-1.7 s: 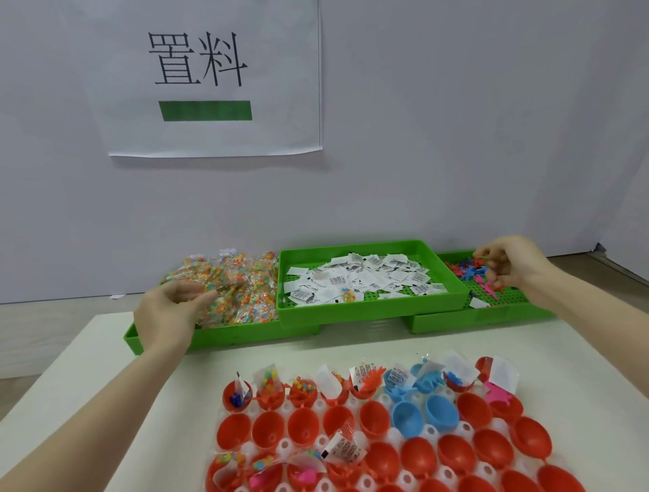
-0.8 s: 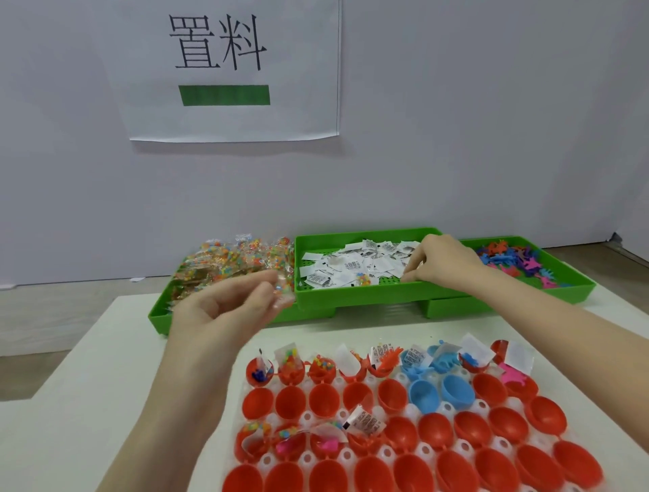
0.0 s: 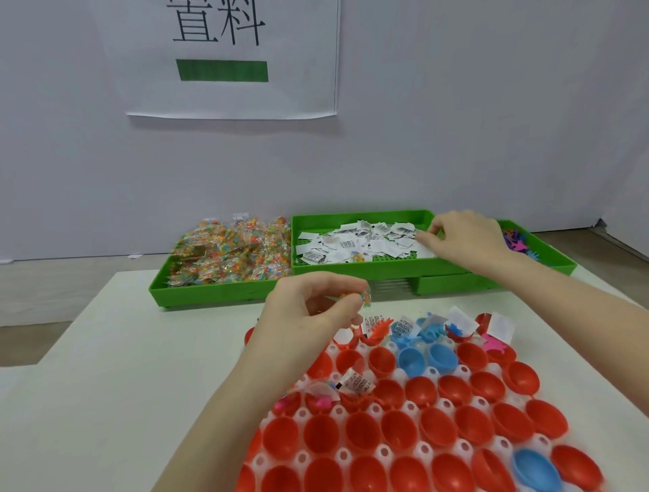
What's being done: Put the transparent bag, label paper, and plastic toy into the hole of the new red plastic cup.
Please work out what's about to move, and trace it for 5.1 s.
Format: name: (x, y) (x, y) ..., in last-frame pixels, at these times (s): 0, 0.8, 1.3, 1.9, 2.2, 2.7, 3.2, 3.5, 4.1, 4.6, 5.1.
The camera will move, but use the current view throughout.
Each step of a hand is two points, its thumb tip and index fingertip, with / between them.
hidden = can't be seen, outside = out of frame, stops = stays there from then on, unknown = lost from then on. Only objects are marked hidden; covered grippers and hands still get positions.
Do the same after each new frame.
white paper label: hidden hidden (417, 308) (394, 321) (392, 323) (384, 324) (385, 360) (385, 379) stops
green plastic toy: hidden hidden hidden (455, 315) (428, 312) (399, 336) (398, 365) (394, 389) (382, 382) (390, 387) (390, 387)
left hand: (360, 297)/(378, 288) (354, 289)/(366, 281) (407, 289)/(419, 301) (393, 322)/(389, 299) (395, 328)/(394, 298) (389, 335)/(395, 299) (394, 356)/(386, 304) (339, 316)/(335, 288) (309, 284)/(307, 274) (218, 252)/(207, 256) (230, 263)/(206, 270)
right hand: (412, 230)/(428, 238) (434, 218)/(442, 235) (400, 276)/(393, 294) (429, 285)/(401, 249) (415, 338)/(417, 274) (389, 319)/(376, 302) (384, 348)/(381, 356) (377, 371)/(371, 367) (369, 383)/(360, 356) (486, 236)/(487, 233) (477, 266)/(481, 256)

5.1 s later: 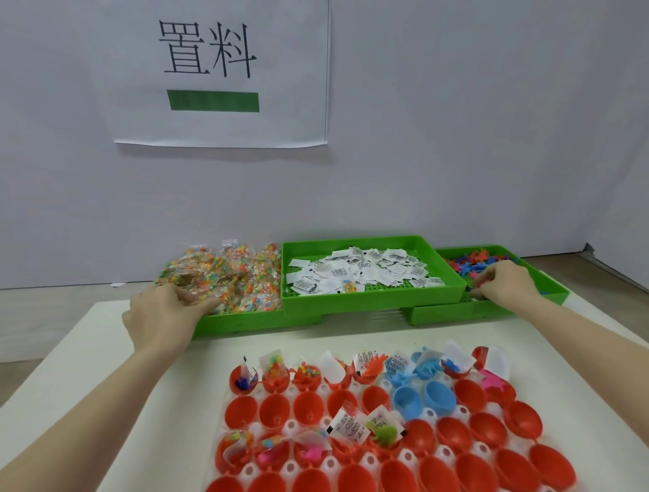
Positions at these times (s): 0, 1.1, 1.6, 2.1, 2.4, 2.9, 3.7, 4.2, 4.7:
clear bag of colorful beads: hidden (224, 315) (230, 314) (248, 315) (253, 318) (254, 319) hidden hidden hidden
white paper label: hidden hidden hidden hidden hidden hidden (402, 359) (400, 361) (419, 374)
pink plastic toy: hidden hidden hidden (399, 264) (414, 256) (422, 274) (451, 335) (438, 357) (430, 380)
left hand: (217, 292)/(192, 300) (223, 288)/(227, 294) (227, 286)/(233, 292) (245, 287)/(251, 295) (251, 289)/(258, 296) (254, 290)/(258, 297) (415, 374)/(433, 362) (406, 362)/(419, 356) (438, 397)/(439, 365)
right hand: (471, 293)/(473, 283) (477, 282)/(480, 285) (409, 235)/(412, 252) (376, 272)/(382, 264) (388, 275)/(398, 272) (390, 276)/(404, 272) (394, 372)/(410, 345) (433, 355)/(404, 331) (419, 373)/(397, 348)

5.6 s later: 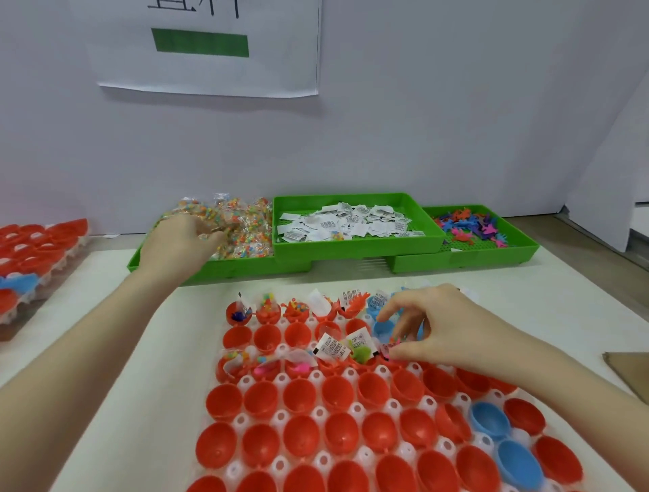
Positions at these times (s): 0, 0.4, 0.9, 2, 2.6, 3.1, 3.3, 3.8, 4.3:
white paper label: (393, 333) (392, 345) stops
clear bag of colorful beads: hidden hidden hidden (180, 228) hidden hidden hidden (308, 259) hidden
white paper label: hidden hidden hidden hidden hidden hidden hidden (367, 204) (422, 274)
orange plastic toy: hidden hidden hidden hidden hidden hidden hidden (399, 201) (464, 262)
left hand: (223, 228)/(210, 234) (224, 250)/(198, 256) (225, 250)/(202, 253) (193, 214)/(170, 211) (201, 222)/(201, 211) (219, 230)/(219, 217) (231, 230)/(231, 219) (303, 216)/(323, 242) (427, 273)/(440, 294)
right hand: (383, 353)/(372, 331) (385, 359)/(381, 329) (387, 347)/(381, 329) (470, 221)/(471, 221) (453, 240)/(461, 244) (345, 224)/(347, 221) (345, 233)/(347, 226) (355, 203)/(352, 205) (399, 299)/(394, 244)

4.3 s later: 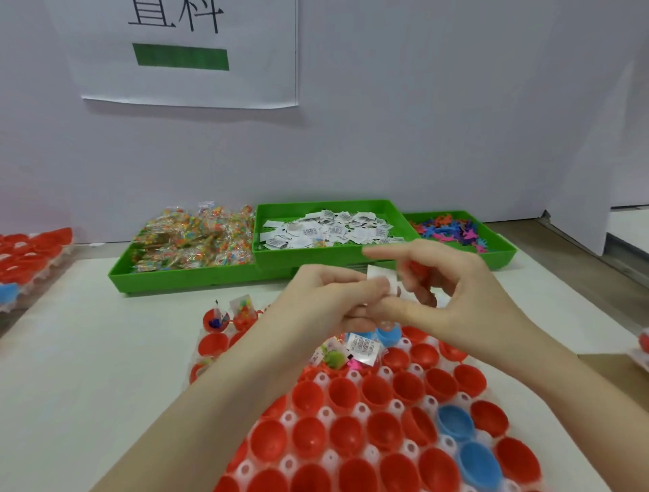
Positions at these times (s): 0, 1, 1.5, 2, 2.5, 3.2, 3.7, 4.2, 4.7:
white paper label: (382, 281) (383, 289) (395, 285) (398, 288) (408, 331) hidden hidden hidden hidden
orange plastic toy: (419, 270) (394, 298) (400, 303) (404, 305) hidden hidden hidden hidden hidden
left hand: (390, 280)/(402, 300) (393, 305)/(399, 270) (400, 279)/(398, 240) (397, 296)/(390, 252) (362, 307)/(366, 296) (330, 296)/(342, 299) (176, 245)/(176, 246) (185, 247)/(176, 260) (156, 234)/(167, 250)
right hand: (358, 306)/(354, 252) (376, 298)/(371, 261) (399, 294)/(395, 280) (393, 290)/(405, 283) (387, 345)/(390, 338) (384, 357)/(376, 339) (452, 228)/(453, 230) (418, 246)/(415, 237) (432, 216)/(431, 222)

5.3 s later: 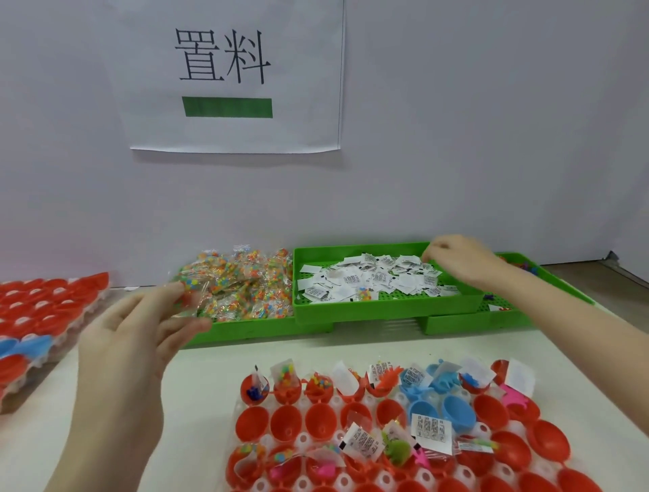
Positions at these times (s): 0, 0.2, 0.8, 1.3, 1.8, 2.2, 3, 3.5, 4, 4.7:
clear bag of colorful beads: (193, 297) (188, 278) (329, 330) (380, 343) (440, 358) (454, 366) hidden hidden hidden hidden
white paper label: hidden hidden (421, 265) (470, 389) (452, 372) (453, 370) (516, 407) hidden hidden (516, 432)
orange plastic toy: (483, 265) (481, 263) (468, 254) (573, 376) (522, 361) (478, 371) hidden hidden hidden (503, 445)
left hand: (171, 292)/(185, 285) (169, 276)/(195, 280) (332, 307)/(339, 322) (492, 392)/(489, 367) (467, 375)/(455, 368) (490, 411)/(480, 379) (558, 450)/(530, 420) outside/(526, 486) (450, 407)/(475, 381) (223, 306)/(198, 306)
right hand: (423, 248)/(421, 264) (389, 288)/(402, 275) (416, 249)/(417, 259) (474, 375)/(452, 357) (485, 387)/(437, 303) (485, 384)/(453, 356) (519, 413)/(523, 415) (492, 429)/(477, 421) (493, 447)/(470, 405) (485, 291)/(501, 273)

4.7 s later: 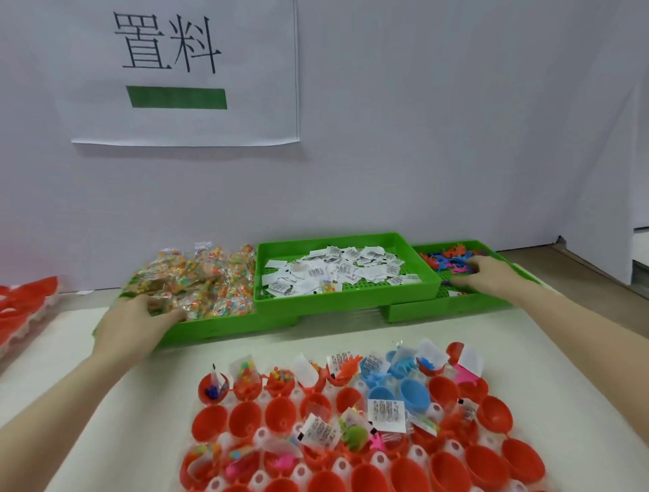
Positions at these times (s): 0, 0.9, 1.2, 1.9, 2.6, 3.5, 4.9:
clear bag of colorful beads: hidden hidden hidden (168, 319) (197, 328) (331, 370) hidden
white paper label: hidden hidden hidden hidden hidden (349, 360) (502, 377)
pink plastic toy: hidden (486, 248) hidden hidden hidden (417, 338) (502, 355)
left hand: (183, 306)/(157, 307) (150, 300)/(149, 297) (111, 273)/(115, 267) (144, 278)/(163, 278) (194, 286)/(216, 292) (336, 338)/(373, 330) (497, 359)/(488, 281)
right hand: (445, 278)/(461, 260) (484, 253)/(475, 246) (455, 232)/(466, 246) (371, 273)/(376, 277) (373, 267)/(392, 265) (344, 328)/(310, 334) (480, 336)/(479, 320)

